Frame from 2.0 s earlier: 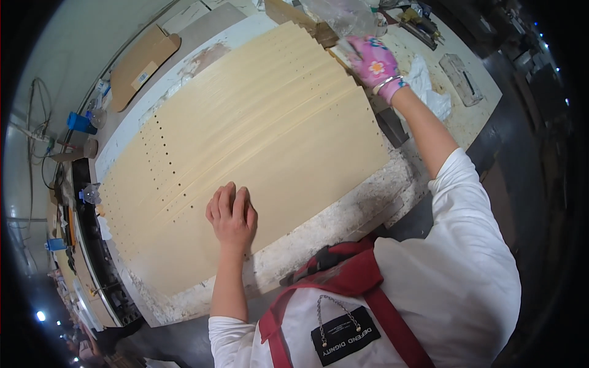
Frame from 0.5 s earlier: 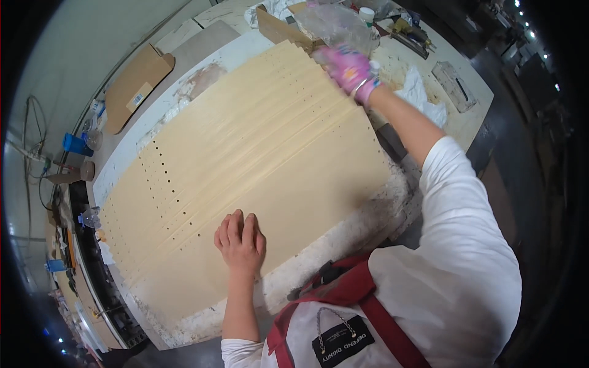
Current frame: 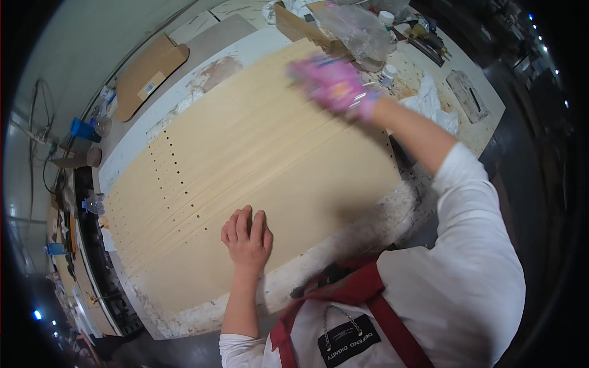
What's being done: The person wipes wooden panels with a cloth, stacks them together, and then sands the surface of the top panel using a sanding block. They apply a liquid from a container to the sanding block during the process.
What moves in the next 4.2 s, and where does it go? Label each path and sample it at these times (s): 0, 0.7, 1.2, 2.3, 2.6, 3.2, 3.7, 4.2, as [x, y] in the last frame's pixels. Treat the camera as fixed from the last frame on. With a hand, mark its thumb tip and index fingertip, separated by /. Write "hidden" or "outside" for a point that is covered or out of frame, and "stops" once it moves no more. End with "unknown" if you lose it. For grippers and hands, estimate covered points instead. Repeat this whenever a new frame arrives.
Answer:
small grey folded pad: [294, 74] [318, 53] [177, 170] hidden hidden [317, 32] [313, 44] [264, 67]
right hand: [301, 88]/[294, 76] [322, 58]/[321, 45] [188, 163]/[197, 158] [222, 102]/[222, 102] [278, 44]/[285, 56] [310, 35]/[308, 31] [307, 38]/[310, 48] [268, 76]/[263, 66]

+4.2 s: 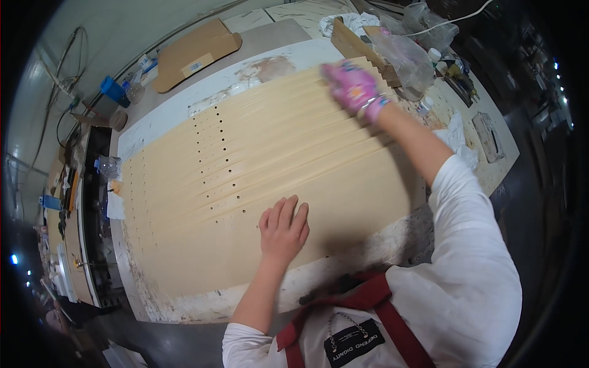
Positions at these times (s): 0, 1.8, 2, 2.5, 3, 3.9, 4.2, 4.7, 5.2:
small grey folded pad: [327, 73] [148, 205] [163, 195] [171, 183] [321, 86] [211, 134] [222, 147] [254, 141] [212, 135]
left hand: [302, 218]/[305, 205] [306, 240]/[306, 219] [262, 254]/[265, 238] [253, 256]/[256, 242] [249, 255]/[254, 246] [257, 254]/[259, 242] [257, 255]/[258, 241] [263, 253]/[264, 242] [267, 254]/[267, 241]
right hand: [329, 81]/[325, 72] [152, 202]/[158, 196] [170, 194]/[179, 185] [180, 170]/[198, 171] [334, 91]/[324, 79] [226, 145]/[218, 134] [223, 157]/[230, 152] [257, 152]/[252, 131] [214, 139]/[211, 130]

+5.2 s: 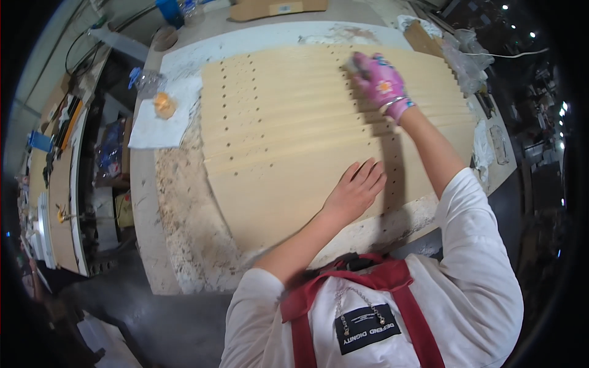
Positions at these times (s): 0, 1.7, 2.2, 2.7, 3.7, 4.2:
small grey folded pad: [353, 66] [385, 51] [251, 71] [234, 63] [194, 71] [192, 74]
left hand: [371, 193]/[381, 177] [362, 207]/[371, 191] [340, 194]/[345, 179] stops
right hand: [355, 71]/[353, 62] [379, 58]/[375, 45] [256, 77]/[255, 81] [232, 76]/[228, 74] [213, 71]/[200, 64] [213, 76]/[191, 76]

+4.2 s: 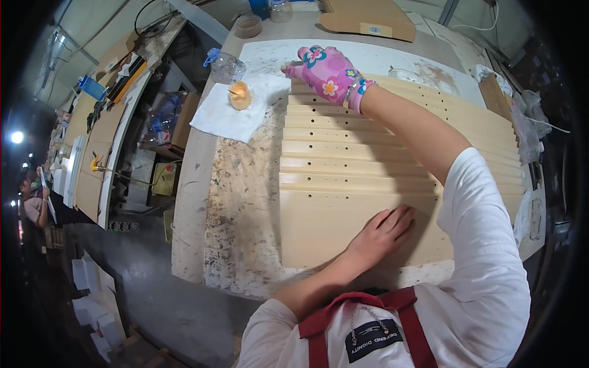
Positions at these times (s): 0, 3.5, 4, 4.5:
small grey folded pad: [289, 70] [368, 114] [309, 129] [286, 163]
left hand: [398, 234]/[410, 222] [401, 246]/[413, 232] [395, 245]/[404, 234] [400, 245]/[409, 224]
right hand: [310, 80]/[287, 72] [359, 135]/[358, 122] [323, 145]/[319, 131] [311, 161]/[315, 147]

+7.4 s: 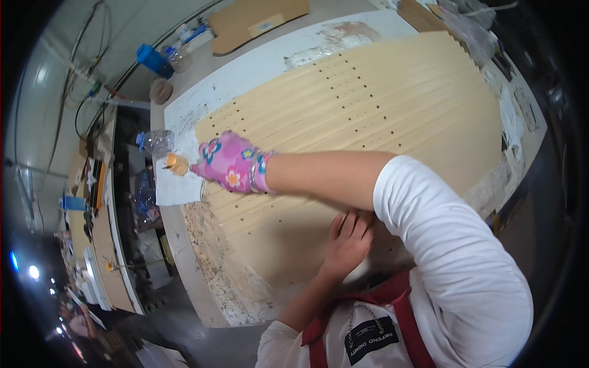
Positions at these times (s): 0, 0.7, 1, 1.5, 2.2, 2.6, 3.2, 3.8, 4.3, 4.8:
small grey folded pad: hidden [216, 181] [184, 144] [229, 91] [346, 40] [308, 72] [394, 33] [334, 73] [248, 144] [274, 84]
left hand: [367, 234]/[370, 221] [370, 230]/[374, 217] [372, 233]/[377, 213] [372, 229]/[377, 214] [371, 228]/[375, 217] [362, 229]/[367, 218] [352, 229]/[356, 215] [261, 211]/[231, 206] [252, 223]/[222, 220] [253, 223]/[226, 217]
right hand: [200, 167]/[214, 155] [235, 174]/[219, 166] [185, 150]/[193, 141] [224, 102]/[232, 101] [346, 52]/[351, 46] [314, 66]/[324, 75] [395, 61]/[385, 41] [334, 92]/[328, 86] [265, 153]/[251, 145] [276, 89]/[277, 85]

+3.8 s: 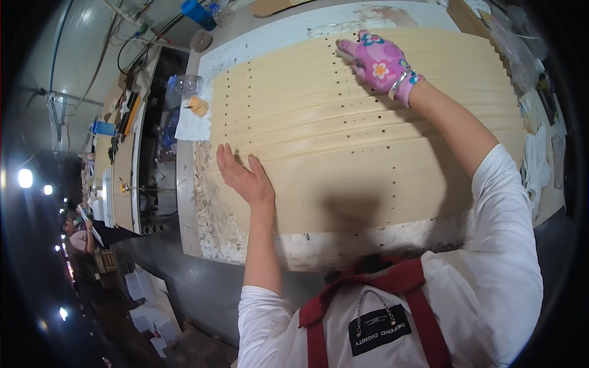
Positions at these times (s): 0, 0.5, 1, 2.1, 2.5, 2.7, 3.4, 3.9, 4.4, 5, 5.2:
small grey folded pad: [343, 51] [252, 100] [287, 52] [380, 73] [492, 49] [512, 72] [307, 111] [300, 143] [305, 78] hidden hidden
left hand: [250, 158]/[226, 147] [243, 167]/[219, 157] [245, 168]/[224, 156] [357, 158]/[348, 132] [373, 154]/[369, 126] [379, 153]/[377, 126] [319, 175]/[303, 156] [317, 175]/[295, 159] [324, 192]/[318, 174] [324, 208]/[327, 197] [309, 201]/[309, 185]
right hand: [338, 68]/[336, 62] [264, 110]/[255, 101] [287, 57]/[292, 54] [398, 72]/[393, 67] [494, 61]/[491, 46] [514, 78]/[512, 63] [327, 120]/[313, 105] [331, 144]/[315, 128] [320, 98]/[308, 67] [210, 137]/[209, 132] [205, 153]/[198, 141]

